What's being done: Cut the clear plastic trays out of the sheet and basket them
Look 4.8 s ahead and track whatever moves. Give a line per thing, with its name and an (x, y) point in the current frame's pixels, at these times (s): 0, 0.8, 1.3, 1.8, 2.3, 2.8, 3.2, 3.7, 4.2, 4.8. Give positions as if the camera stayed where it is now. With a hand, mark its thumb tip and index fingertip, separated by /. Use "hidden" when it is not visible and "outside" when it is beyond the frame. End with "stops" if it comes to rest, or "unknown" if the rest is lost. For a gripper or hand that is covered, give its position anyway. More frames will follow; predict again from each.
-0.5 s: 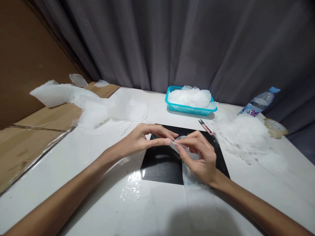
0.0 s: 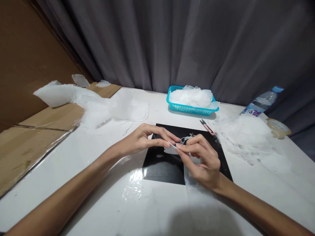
clear plastic tray: (172, 149) (175, 154) (174, 149) (175, 149) (172, 147) (172, 154) (173, 149) (183, 144) (188, 143) (185, 143)
clear moulded plastic sheet: (198, 187) (198, 187) (198, 187) (197, 175) (183, 178) (190, 178) stops
white craft knife: hidden hidden hidden hidden (189, 160) (189, 160) (189, 160) (199, 157) (202, 142) (204, 143)
left hand: (170, 146)/(174, 147) (172, 144)/(170, 149) (172, 136)/(168, 143) (172, 138)/(171, 140) (174, 135)/(172, 139) (176, 142)/(172, 146) (175, 136)/(173, 142) (179, 139)/(185, 139) (182, 146)/(185, 140) (179, 152)/(177, 141)
right hand: (181, 150)/(178, 150) (182, 144)/(181, 148) (187, 134)/(189, 132) (185, 138)/(186, 133) (180, 123)/(176, 131) (181, 133)/(179, 134) (186, 153)/(184, 149) (197, 147)/(195, 146) (203, 152)/(193, 149) (195, 144)/(194, 148)

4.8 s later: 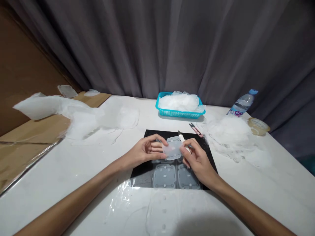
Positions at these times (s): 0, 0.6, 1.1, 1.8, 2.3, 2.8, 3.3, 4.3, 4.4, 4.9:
clear plastic tray: (173, 148) (172, 150) (172, 154) (172, 153) (170, 116) hidden hidden hidden hidden hidden
white craft knife: (187, 147) (184, 147) (184, 147) (188, 145) (196, 142) (197, 136) (212, 151) (209, 162) (209, 163) (210, 167)
left hand: (166, 157)/(165, 147) (166, 154)/(163, 147) (166, 157)/(164, 151) (167, 154)/(164, 151) (168, 117)/(168, 113) (181, 139)/(181, 133) (183, 173)/(180, 149) (186, 166)/(185, 151) stops
right hand: (181, 149)/(181, 152) (182, 149)/(181, 154) (182, 146)/(181, 151) (185, 142)/(182, 146) (189, 138)/(185, 135) (198, 134)/(191, 127) (206, 142)/(187, 146) (191, 161)/(189, 163) (190, 161)/(189, 163) (194, 162)/(191, 165)

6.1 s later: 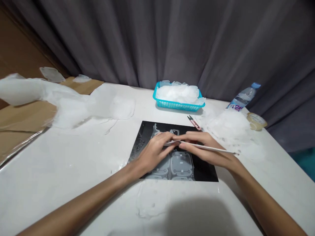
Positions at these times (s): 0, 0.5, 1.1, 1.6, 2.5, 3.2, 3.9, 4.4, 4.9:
clear plastic tray: (171, 142) (169, 143) (166, 137) (168, 139) (165, 145) (162, 147) (165, 152) (162, 145) (168, 147)
white craft knife: (207, 148) (203, 147) (193, 137) stops
left hand: (177, 144)/(179, 140) (176, 140)/(173, 140) (173, 135)/(166, 138) (174, 141)/(167, 139) (176, 147)/(167, 143) (172, 152)/(169, 142) (173, 142)/(170, 146) (171, 134)/(167, 138) (175, 143)/(172, 145)
right hand: (184, 144)/(176, 140) (196, 135)/(189, 131) (176, 149)/(176, 149) (176, 143)/(176, 143) (179, 146)/(178, 147) (179, 144)/(179, 144) (178, 147)/(176, 148) (188, 136)/(186, 133) (180, 147)/(179, 148)

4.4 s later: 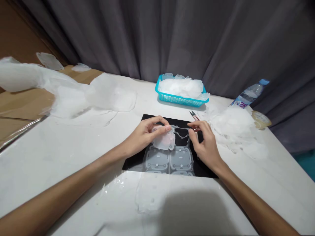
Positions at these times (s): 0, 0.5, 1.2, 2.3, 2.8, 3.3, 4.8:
clear plastic tray: (164, 138) (170, 141) (179, 141) (180, 143) (180, 145) (247, 115) hidden
white craft knife: (196, 134) (196, 134) (196, 134) (196, 134) (196, 134) (196, 134) (192, 146)
left hand: (173, 128)/(169, 131) (178, 137)/(174, 139) (175, 142)/(178, 140) (177, 144)/(177, 145) (177, 141)/(178, 140) (164, 145)/(168, 129) (157, 119)/(156, 123)
right hand: (191, 131)/(188, 128) (183, 141)/(182, 142) (188, 144)/(185, 140) (189, 143)/(186, 141) (193, 139)/(189, 138) (242, 109)/(244, 110) (183, 141)/(187, 141)

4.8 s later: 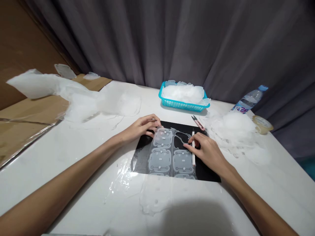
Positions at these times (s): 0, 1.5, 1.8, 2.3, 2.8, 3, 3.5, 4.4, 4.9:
clear moulded plastic sheet: (172, 167) (170, 171) (170, 171) (170, 171) (170, 171) (170, 171) (170, 171) (171, 160) (170, 160)
white craft knife: (193, 149) (182, 145) (193, 150) (180, 157) (178, 159) (177, 161) (176, 163) (217, 129) (215, 141)
left hand: (161, 123)/(160, 127) (168, 161)/(177, 135) (166, 159)/(174, 137) (163, 158)/(173, 135) (164, 158)/(172, 137) (164, 159)/(173, 137) (163, 158)/(172, 135) (168, 145)/(156, 148) (175, 138)/(168, 138)
right hand: (185, 144)/(189, 145) (187, 145)/(185, 136) (193, 139)/(177, 139) (168, 151)/(168, 151) (168, 154)/(166, 154) (168, 154)/(167, 156) (166, 152)/(162, 149) (203, 118)/(200, 119) (191, 132)/(186, 129)

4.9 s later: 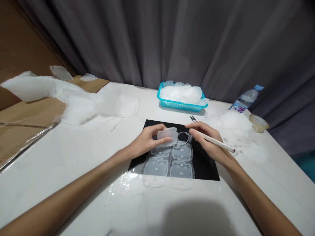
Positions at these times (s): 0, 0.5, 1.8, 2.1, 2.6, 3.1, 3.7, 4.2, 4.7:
clear plastic tray: (167, 137) (165, 136) (163, 143) (165, 145) (162, 144) (166, 150) (169, 150) (174, 146) (175, 149)
white craft knife: (214, 141) (195, 135) stops
left hand: (174, 139)/(167, 139) (173, 137)/(169, 135) (172, 141)/(168, 144) (174, 142)/(168, 144) (166, 132)/(161, 134) (176, 143)/(170, 144) (174, 143)/(171, 144) (173, 143)/(173, 145) (177, 144)/(174, 145)
right hand: (190, 132)/(185, 129) (188, 142)/(184, 141) (180, 140)/(178, 138) (176, 145)/(172, 145) (176, 149)/(177, 154) (192, 134)/(187, 129) (194, 130)/(191, 129) (184, 146)/(180, 146) (183, 147)/(179, 143)

